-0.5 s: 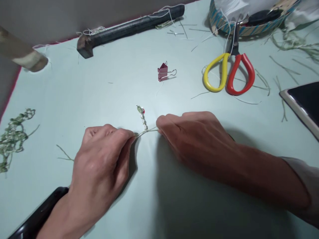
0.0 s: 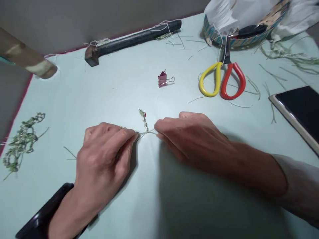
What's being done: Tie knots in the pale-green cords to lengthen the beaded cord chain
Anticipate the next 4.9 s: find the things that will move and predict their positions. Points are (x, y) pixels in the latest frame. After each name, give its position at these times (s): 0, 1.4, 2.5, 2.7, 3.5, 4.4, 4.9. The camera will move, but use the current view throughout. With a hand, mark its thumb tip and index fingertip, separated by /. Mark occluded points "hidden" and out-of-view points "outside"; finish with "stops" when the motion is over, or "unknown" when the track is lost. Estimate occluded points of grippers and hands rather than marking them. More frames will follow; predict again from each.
left hand: (128, 136)/(137, 142) (134, 137)/(143, 144) (129, 136)/(138, 139) (136, 136)/(141, 141) (134, 138)/(139, 152) (136, 136)/(143, 138) (134, 147)/(136, 149)
right hand: (163, 131)/(155, 133) (174, 132)/(163, 136) (160, 128)/(153, 133) (153, 129)/(153, 136) (164, 125)/(159, 138) (161, 126)/(158, 140) (166, 127)/(157, 138)

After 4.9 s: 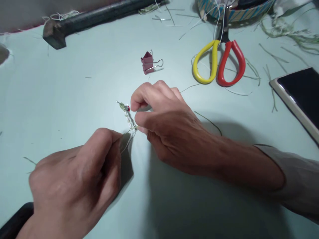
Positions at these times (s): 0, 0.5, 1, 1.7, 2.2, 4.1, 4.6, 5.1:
pale-green knotted cord chain with white beads: (129, 118) (130, 118) (129, 117) (124, 118) (122, 118) hidden hidden hidden
left hand: (117, 150)/(120, 152) (123, 133)/(128, 133) (126, 134)/(122, 129) (130, 126)/(126, 143) (130, 127)/(124, 142) unknown
right hand: (155, 123)/(145, 137) (148, 129)/(144, 146) (150, 128)/(144, 145) (136, 116)/(128, 117) (112, 108)/(113, 92) unknown

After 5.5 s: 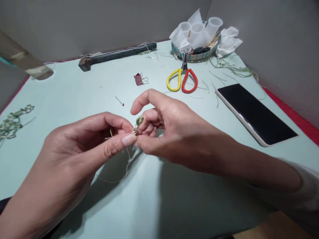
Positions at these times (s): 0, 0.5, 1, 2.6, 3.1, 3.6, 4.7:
pale-green knotted cord chain with white beads: (137, 127) (110, 122) (122, 118) (137, 115) (144, 114) (142, 121) (137, 128)
left hand: (124, 138)/(121, 131) (111, 99)/(114, 108) (125, 125)/(121, 132) (137, 145)/(137, 139) (137, 148)/(138, 144) unknown
right hand: (133, 142)/(134, 118) (108, 155)/(139, 124) (125, 149)/(137, 119) (127, 106)/(149, 115) (135, 103)/(159, 114) (121, 107)/(152, 119) (118, 102)/(150, 121)

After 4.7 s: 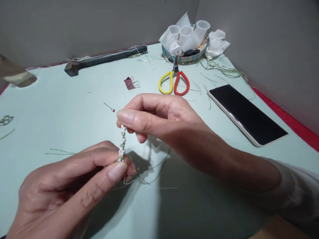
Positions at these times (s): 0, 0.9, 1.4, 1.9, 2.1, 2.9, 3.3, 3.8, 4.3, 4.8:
pale-green knotted cord chain with white beads: (123, 139) (102, 172) (108, 159) (100, 176) (106, 187) (123, 168) (123, 169) (124, 168) (125, 168) (127, 170)
left hand: (122, 162)/(119, 174) (115, 149)/(118, 166) (119, 158)/(118, 174) (110, 171)/(113, 189) (115, 179)/(115, 206) (125, 163)/(126, 180) (128, 164)/(119, 185) (126, 164)/(111, 192) (127, 164)/(130, 177) (127, 168)/(124, 181)
right hand: (98, 114)/(135, 134) (119, 156)/(110, 170) (117, 167)/(87, 167) (126, 160)/(153, 172) (167, 160)/(210, 176) (131, 162)/(139, 169) (132, 156)/(135, 164) (131, 165)/(138, 173) (134, 157)/(141, 167) (135, 158)/(135, 163)

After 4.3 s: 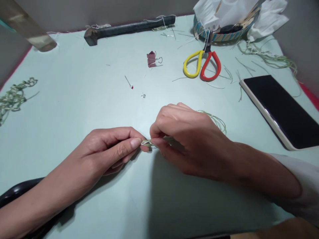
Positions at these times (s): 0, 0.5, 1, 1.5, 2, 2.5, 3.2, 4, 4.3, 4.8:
left hand: (146, 139)/(144, 152) (146, 142)/(138, 155) (150, 143)/(145, 156) (150, 142)/(141, 155) (150, 143)/(141, 156) (148, 141)/(142, 156) (145, 143)/(143, 155) (148, 138)/(144, 150) (147, 141)/(140, 152) (155, 141)/(135, 163)
right hand: (153, 134)/(158, 145) (154, 134)/(152, 140) (154, 137)/(159, 150) (154, 136)/(160, 150) (148, 138)/(155, 144) (150, 140)/(154, 151) (152, 139)/(156, 151) (153, 139)/(160, 151) (153, 136)/(159, 149) (149, 133)/(161, 142)

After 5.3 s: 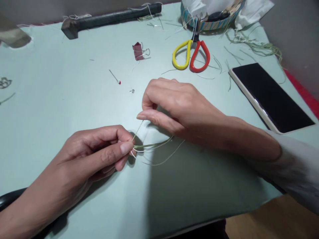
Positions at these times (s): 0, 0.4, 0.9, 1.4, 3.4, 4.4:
pale-green knotted cord chain with white beads: (134, 145) (129, 138) (129, 140) (130, 141) stops
left hand: (141, 142)/(130, 159) (132, 133)/(124, 153) (133, 134)/(127, 149) (133, 136)/(128, 149) (129, 142)/(124, 148) (126, 119)/(133, 124)
right hand: (137, 110)/(145, 114) (131, 149)/(129, 143) (138, 135)/(148, 151) (138, 145)/(145, 145) (136, 130)/(139, 141) (142, 126)/(143, 144)

